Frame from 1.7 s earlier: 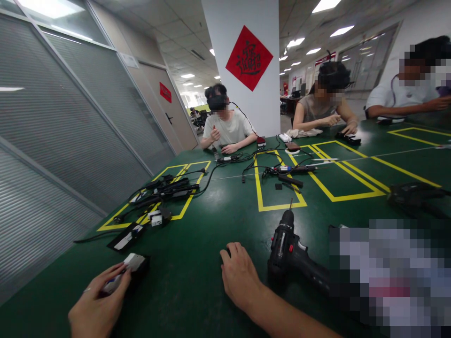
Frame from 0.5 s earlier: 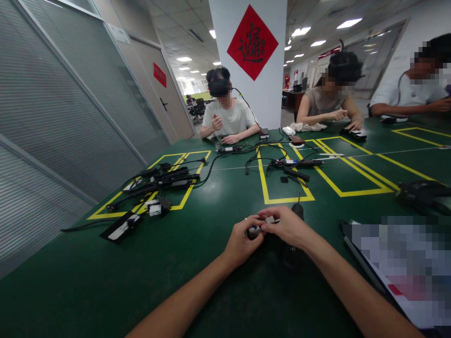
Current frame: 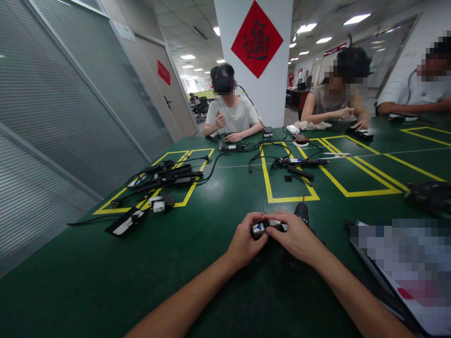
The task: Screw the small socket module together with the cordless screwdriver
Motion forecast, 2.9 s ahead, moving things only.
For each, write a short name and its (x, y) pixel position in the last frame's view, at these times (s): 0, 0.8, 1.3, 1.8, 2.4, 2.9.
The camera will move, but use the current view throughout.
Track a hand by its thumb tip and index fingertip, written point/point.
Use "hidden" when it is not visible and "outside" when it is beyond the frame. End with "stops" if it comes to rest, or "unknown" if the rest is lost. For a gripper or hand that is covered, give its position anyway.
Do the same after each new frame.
black and red cordless screwdriver: (302, 225) (302, 225) (302, 225) (302, 225) (302, 225) (307, 249)
left hand: (267, 233)/(266, 220) (268, 238)/(268, 223) (268, 238)/(267, 236) (270, 237)/(271, 229) (268, 239)/(267, 225) (267, 241)/(267, 223)
right hand: (270, 228)/(261, 218) (272, 239)/(265, 231) (272, 238)/(266, 234) (272, 237)/(265, 234) (273, 239)/(271, 232) (314, 266)/(305, 232)

